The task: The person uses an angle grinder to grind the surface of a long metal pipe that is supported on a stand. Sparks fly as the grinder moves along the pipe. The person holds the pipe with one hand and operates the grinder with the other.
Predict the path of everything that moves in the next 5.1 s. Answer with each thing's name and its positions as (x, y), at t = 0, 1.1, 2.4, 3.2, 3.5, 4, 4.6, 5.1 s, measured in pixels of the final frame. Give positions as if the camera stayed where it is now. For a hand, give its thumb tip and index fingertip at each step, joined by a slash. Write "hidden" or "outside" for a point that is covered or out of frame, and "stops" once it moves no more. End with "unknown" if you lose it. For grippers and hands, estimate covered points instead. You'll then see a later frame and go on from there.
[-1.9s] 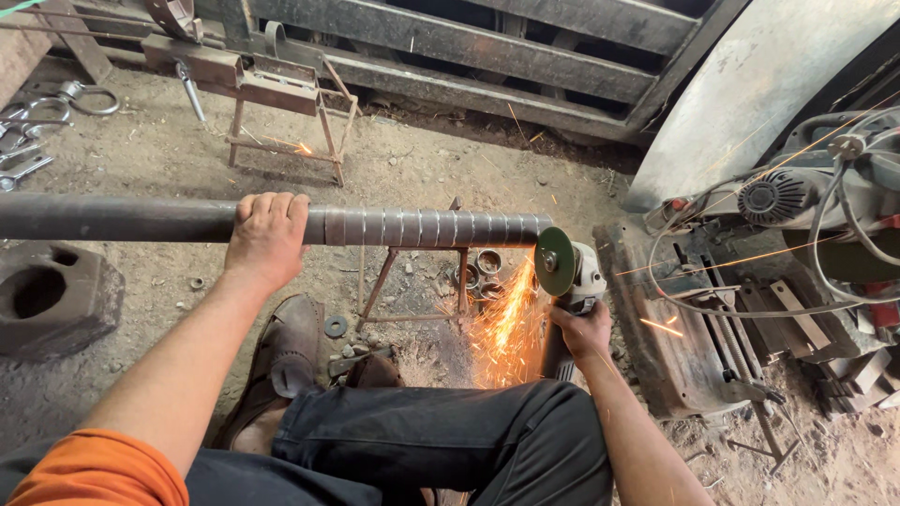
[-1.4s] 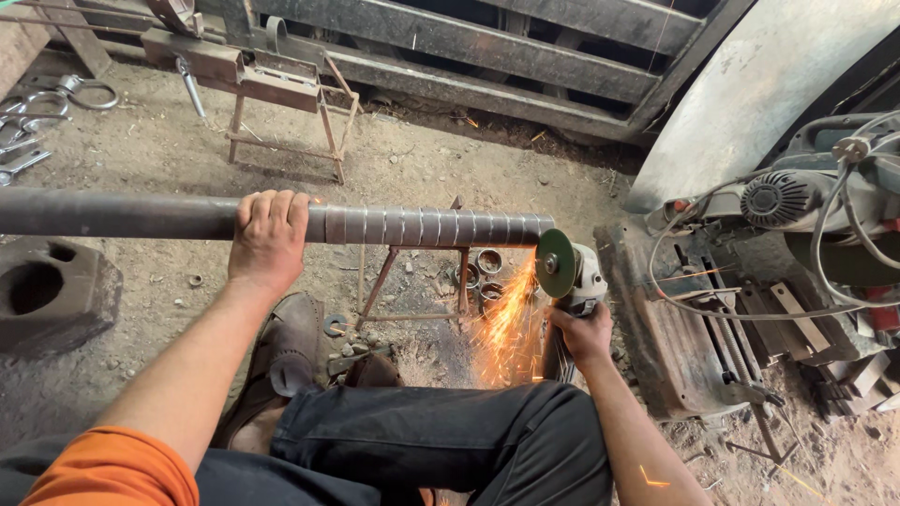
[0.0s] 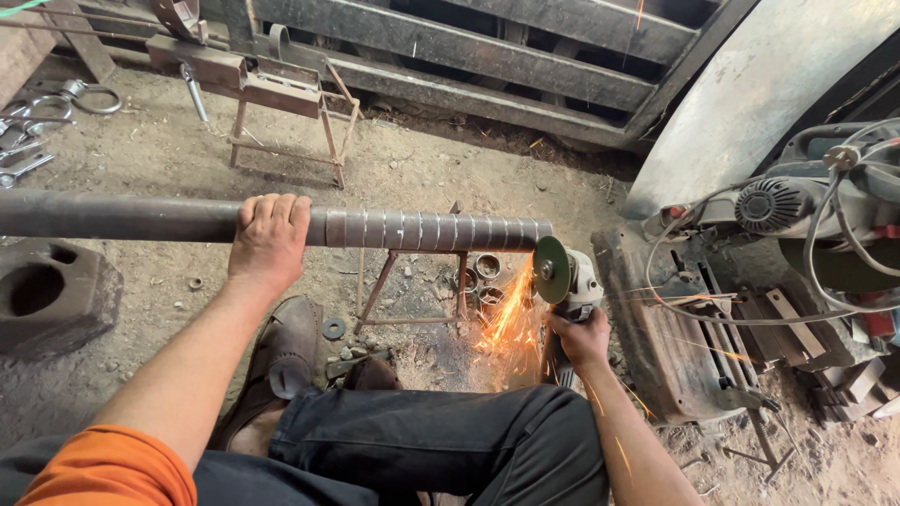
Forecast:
left hand: (295, 237)/(302, 198) (302, 242)/(304, 200) (307, 250)/(304, 205) (297, 240)/(302, 200) (293, 236)/(303, 201) (306, 253)/(303, 211) (304, 249)/(305, 201) (303, 244)/(308, 200)

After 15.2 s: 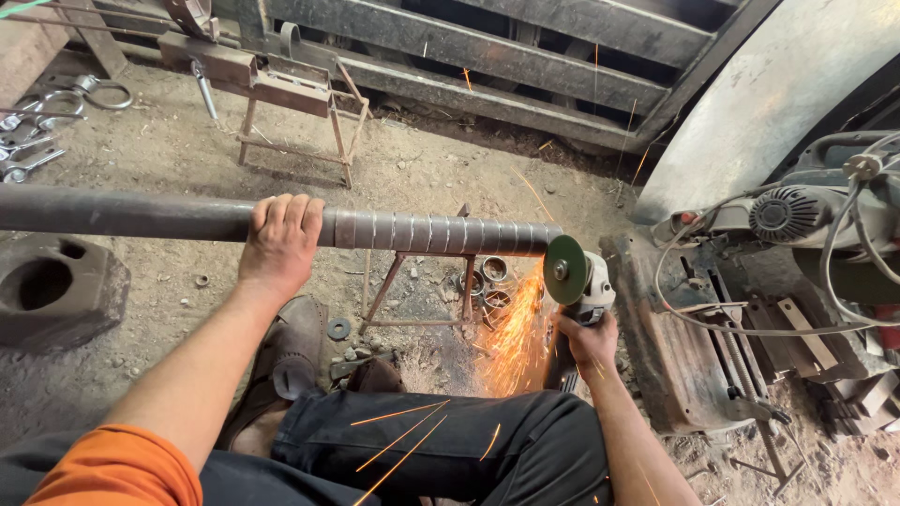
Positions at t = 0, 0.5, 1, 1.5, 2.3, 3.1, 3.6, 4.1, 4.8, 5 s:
left hand: (295, 235)/(315, 200) (309, 247)/(316, 200) (295, 233)/(315, 199) (317, 251)/(315, 202) (317, 246)/(317, 199) (307, 239)/(316, 200) (298, 237)/(316, 202) (294, 231)/(316, 198) (323, 250)/(316, 200) (322, 242)/(317, 197)

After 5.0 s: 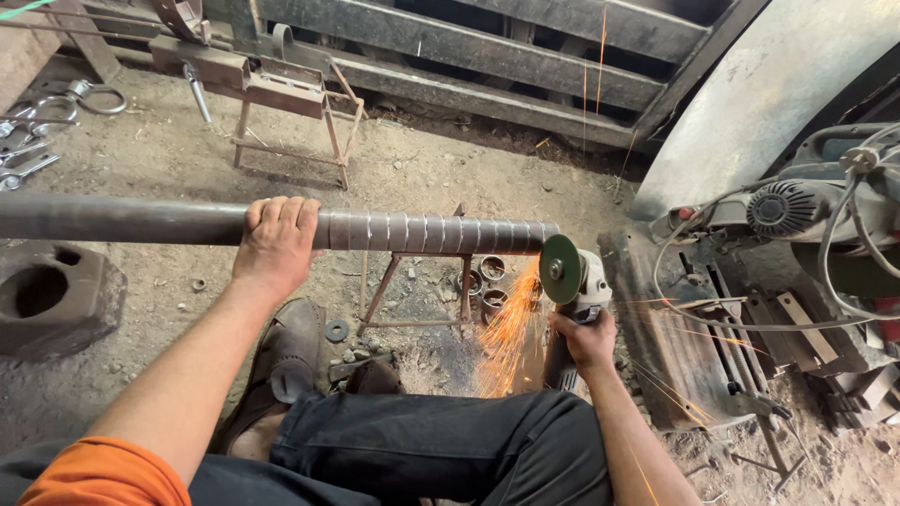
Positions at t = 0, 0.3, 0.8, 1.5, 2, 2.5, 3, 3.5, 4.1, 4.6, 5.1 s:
left hand: (317, 244)/(311, 199) (315, 247)/(311, 204) (314, 255)/(311, 200) (311, 251)/(308, 202) (307, 247)/(308, 199) (306, 243)/(309, 200) (316, 252)/(309, 207) (313, 251)/(311, 202) (313, 247)/(313, 203) (311, 255)/(312, 207) (293, 239)/(312, 206)

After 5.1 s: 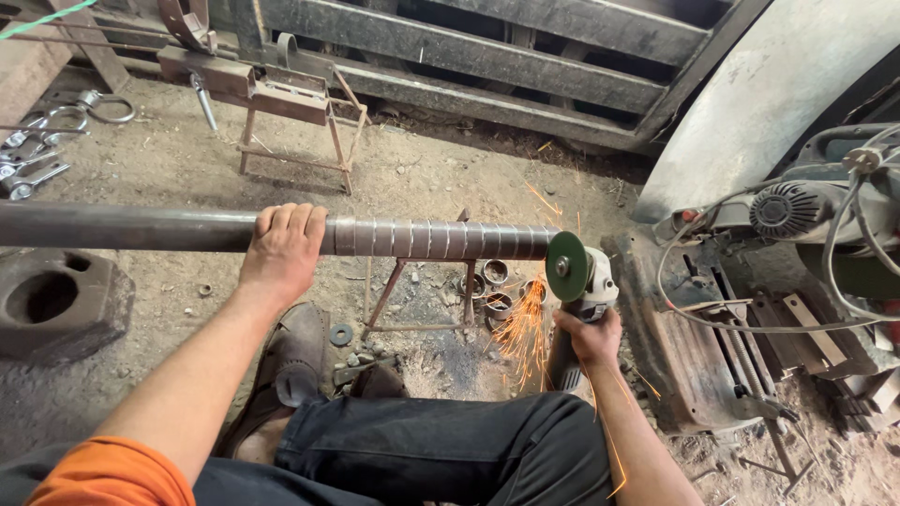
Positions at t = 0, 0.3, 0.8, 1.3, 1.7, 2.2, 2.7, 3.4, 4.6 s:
left hand: (298, 243)/(316, 210) (317, 254)/(317, 208) (312, 245)/(318, 208) (319, 256)/(319, 207) (301, 241)/(315, 206) (315, 258)/(315, 212) (316, 251)/(318, 206) (305, 241)/(318, 207) (311, 245)/(318, 207)

